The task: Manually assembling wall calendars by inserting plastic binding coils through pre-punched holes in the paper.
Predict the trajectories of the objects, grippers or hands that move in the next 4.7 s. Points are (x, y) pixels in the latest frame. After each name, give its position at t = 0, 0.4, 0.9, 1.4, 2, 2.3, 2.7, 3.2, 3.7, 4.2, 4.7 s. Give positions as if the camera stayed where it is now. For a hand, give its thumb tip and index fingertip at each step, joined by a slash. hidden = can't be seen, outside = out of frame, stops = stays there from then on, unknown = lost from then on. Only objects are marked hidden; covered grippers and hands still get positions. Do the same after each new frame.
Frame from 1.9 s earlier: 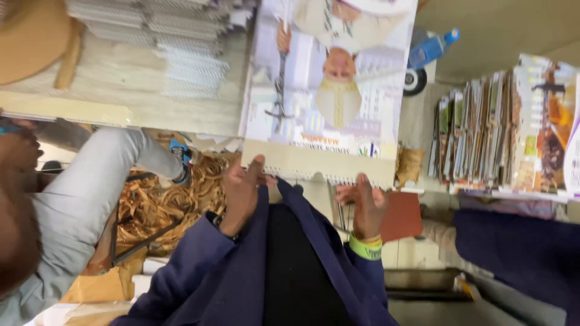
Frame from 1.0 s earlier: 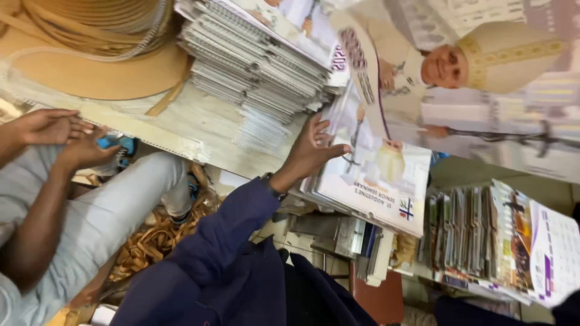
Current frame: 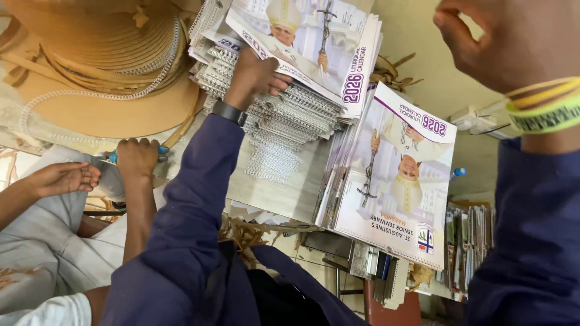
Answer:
2026 liturgical wall calendar: (299, 32) (304, 35) (300, 42) (295, 61) (284, 66) (292, 61) (296, 67) (301, 59) (301, 61) (298, 54) (301, 56)
perforated beige cardboard strip: hidden hidden outside outside outside outside (303, 1) outside outside outside outside
left hand: (274, 66)/(277, 55) (281, 62)/(280, 73) (274, 7)/(278, 11) outside (268, 78)/(270, 67) (257, 18)/(261, 21) outside outside outside outside outside

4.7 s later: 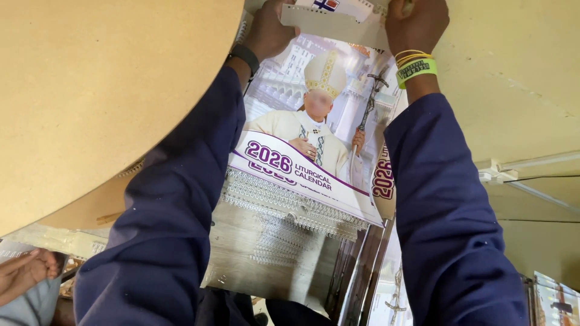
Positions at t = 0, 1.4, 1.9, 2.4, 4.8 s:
2026 liturgical wall calendar: (315, 109) (321, 107) (323, 110) (319, 107) (514, 277)
perforated beige cardboard strip: (335, 25) (338, 43) (347, 49) (344, 45) outside
left hand: (301, 29)/(297, 9) (293, 40)/(297, 35) (302, 36)/(298, 20) (299, 32)/(293, 14) outside
right hand: outside/(410, 14) (386, 15)/(389, 13) (409, 13)/(405, 21) (429, 4)/(426, 13) outside

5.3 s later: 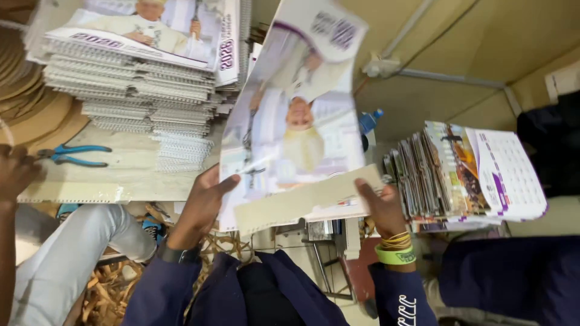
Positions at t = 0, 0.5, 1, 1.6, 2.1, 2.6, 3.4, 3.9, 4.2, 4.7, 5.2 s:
2026 liturgical wall calendar: (295, 122) (274, 157) (267, 147) (359, 85) (335, 100) (288, 155) (296, 162) (297, 162) (297, 164) (298, 168) (294, 163)
perforated beige cardboard strip: (306, 199) (361, 90) hidden hidden hidden (350, 111) (366, 133) (302, 232) (300, 234) (297, 230) (292, 228)
white binding coil: hidden hidden hidden (415, 140) hidden hidden (425, 169) (385, 217) (379, 218) (359, 228) (335, 239)
left hand: (243, 177)/(244, 163) (217, 196)/(220, 188) (201, 202)/(208, 199) (268, 121)/(263, 94) (273, 144)/(262, 151) (254, 210)/(244, 219) (252, 224)/(235, 240) (239, 239)/(250, 235) (240, 238)/(249, 237) (241, 239)/(248, 241) (238, 233)/(249, 234)
right hand: (369, 184)/(369, 191) (390, 113)/(396, 120) (366, 170)/(341, 166) (392, 120)/(393, 119) (362, 153)/(363, 155) (332, 171)/(332, 174) (406, 158)/(407, 164) (366, 218)/(366, 223) (361, 220)/(358, 223) (373, 229)/(363, 226) (320, 226)/(301, 235)

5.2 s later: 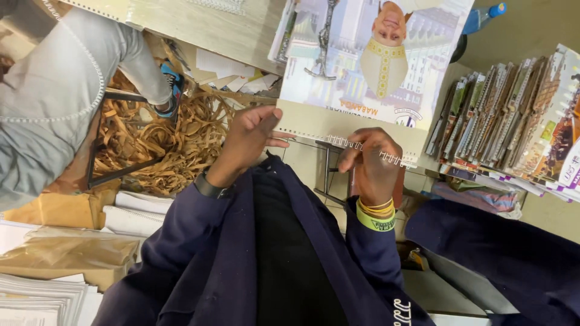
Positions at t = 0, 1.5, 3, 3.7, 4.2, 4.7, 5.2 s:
2026 liturgical wall calendar: (381, 41) (371, 64) (356, 57) (354, 56) (352, 63) (349, 68) (351, 67)
perforated beige cardboard strip: (352, 129) (353, 116) (333, 103) stops
white binding coil: (343, 142) (315, 133) (273, 101) (276, 102) (277, 101) (276, 102) (272, 100)
white binding coil: (394, 159) hidden (361, 148) (349, 138) (351, 133) (358, 140) (355, 135)
left hand: (277, 112)/(287, 118) (294, 118)/(295, 109) (324, 110)/(322, 131) (326, 110)/(329, 130) (328, 111)/(331, 131) (343, 129)/(332, 134) (341, 122)/(333, 130)
right hand: (383, 139)/(352, 141) (334, 138)/(331, 143) (348, 141)/(347, 137) (356, 141)/(350, 134) (356, 138)/(347, 133) (350, 146)/(340, 150) (379, 146)/(372, 148)

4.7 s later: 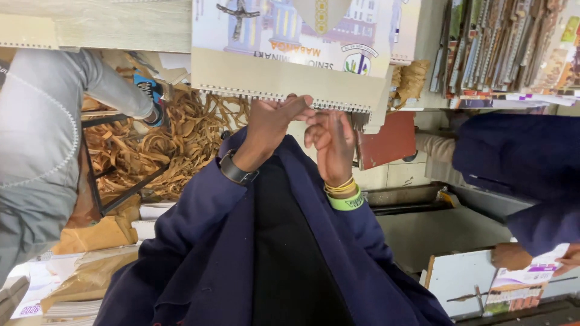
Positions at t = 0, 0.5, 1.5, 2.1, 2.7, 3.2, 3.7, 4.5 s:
2026 liturgical wall calendar: (295, 32) (290, 29) outside outside hidden hidden outside outside
perforated beige cardboard strip: (288, 80) (282, 78) (289, 82) (331, 62) hidden hidden hidden hidden
white binding coil: (234, 92) (229, 91) (238, 94) (249, 68) hidden hidden hidden hidden
white binding coil: (335, 108) (330, 102) (329, 105) (393, 102) hidden hidden hidden hidden
left hand: (313, 101)/(305, 109) (309, 95)/(304, 105) (260, 89)/(267, 102) (205, 52)/(203, 31) outside outside outside outside
right hand: (329, 117)/(320, 124) (363, 106)/(356, 110) (349, 95)/(339, 112) (413, 84)/(394, 107) unknown

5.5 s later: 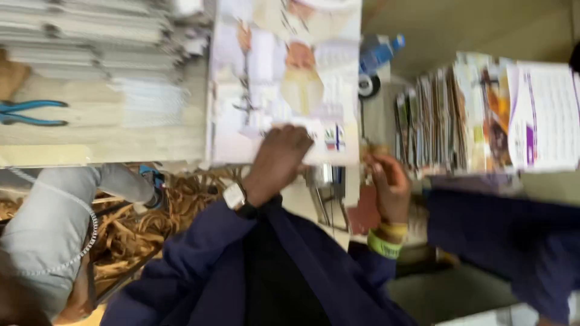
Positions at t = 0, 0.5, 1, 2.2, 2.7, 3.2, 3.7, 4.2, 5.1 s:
left hand: (306, 177)/(311, 153) (299, 168)/(301, 146) (199, 132)/(201, 128) (146, 166)/(153, 164) (152, 161)/(157, 155) (288, 154)/(287, 143) (325, 167)/(328, 138) (330, 162)/(326, 135) (260, 113)/(275, 101)
right hand: (379, 171)/(379, 160) (368, 170)/(365, 159) outside outside outside unknown

